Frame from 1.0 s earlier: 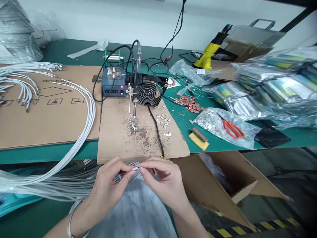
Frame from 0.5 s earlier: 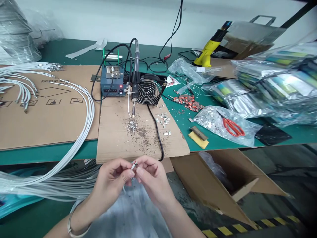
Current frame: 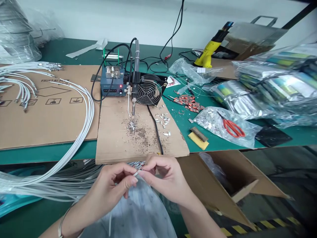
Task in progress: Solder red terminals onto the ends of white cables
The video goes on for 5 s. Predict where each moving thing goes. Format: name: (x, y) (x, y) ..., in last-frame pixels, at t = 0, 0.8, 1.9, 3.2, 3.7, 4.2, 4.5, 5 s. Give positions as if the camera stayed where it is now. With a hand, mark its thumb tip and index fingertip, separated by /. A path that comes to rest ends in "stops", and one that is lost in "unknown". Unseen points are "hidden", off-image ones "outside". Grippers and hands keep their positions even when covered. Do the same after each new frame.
white cable: (110, 219) (109, 213) (92, 159) (101, 144) (102, 143) stops
small red terminal with metal shell: hidden hidden (190, 98) (137, 121) stops
left hand: (135, 179)/(138, 177) (136, 173)/(136, 178) (121, 134)/(119, 137) (132, 122)/(131, 126) stops
right hand: (138, 171)/(142, 175) (135, 169)/(140, 173) (187, 95)/(191, 99) (135, 121)/(135, 121) stops

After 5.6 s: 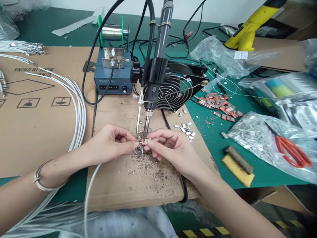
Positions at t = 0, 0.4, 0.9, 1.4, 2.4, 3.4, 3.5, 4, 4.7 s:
white cable: (90, 185) (89, 184) (90, 185) (92, 187) (94, 191) (95, 188) (95, 188) (97, 189) (97, 189)

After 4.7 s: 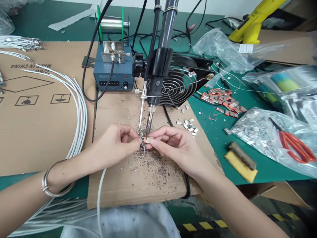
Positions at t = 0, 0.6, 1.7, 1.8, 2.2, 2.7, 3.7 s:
white cable: (100, 187) (102, 187) (104, 189) (104, 189) (102, 188) (103, 189) (114, 214)
small red terminal with metal shell: (149, 140) (149, 140) (150, 142) (149, 142) (148, 140) (150, 141) (166, 171)
left hand: (142, 142)/(135, 147) (140, 144)/(137, 146) (140, 144)/(136, 149) (140, 144)/(136, 150) (140, 144)/(136, 148) (142, 145)/(137, 149) (156, 177)/(146, 175)
right hand: (148, 141)/(148, 139) (149, 141)/(148, 139) (149, 143)/(150, 142) (148, 143)/(149, 142) (147, 141)/(146, 140) (150, 142)/(149, 141) (167, 183)/(169, 174)

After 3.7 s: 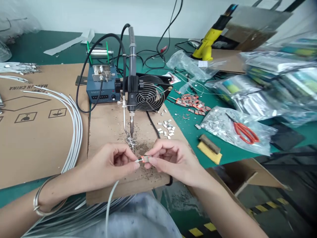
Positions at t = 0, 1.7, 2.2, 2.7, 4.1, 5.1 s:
white cable: hidden (70, 148) hidden (131, 215) (143, 228) (144, 216)
left hand: (140, 165)/(135, 167) (52, 178)/(63, 175) unknown

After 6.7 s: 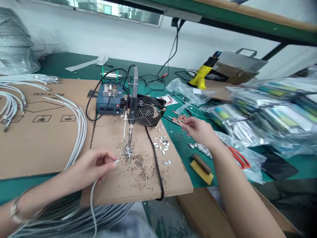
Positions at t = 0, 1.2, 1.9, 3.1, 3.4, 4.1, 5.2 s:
white cable: (92, 202) (99, 175) stops
small red terminal with metal shell: (179, 124) (133, 145) stops
left hand: (119, 164)/(115, 164) (127, 148)/(127, 152) stops
right hand: (179, 125)/(182, 126) (131, 146)/(132, 146) stops

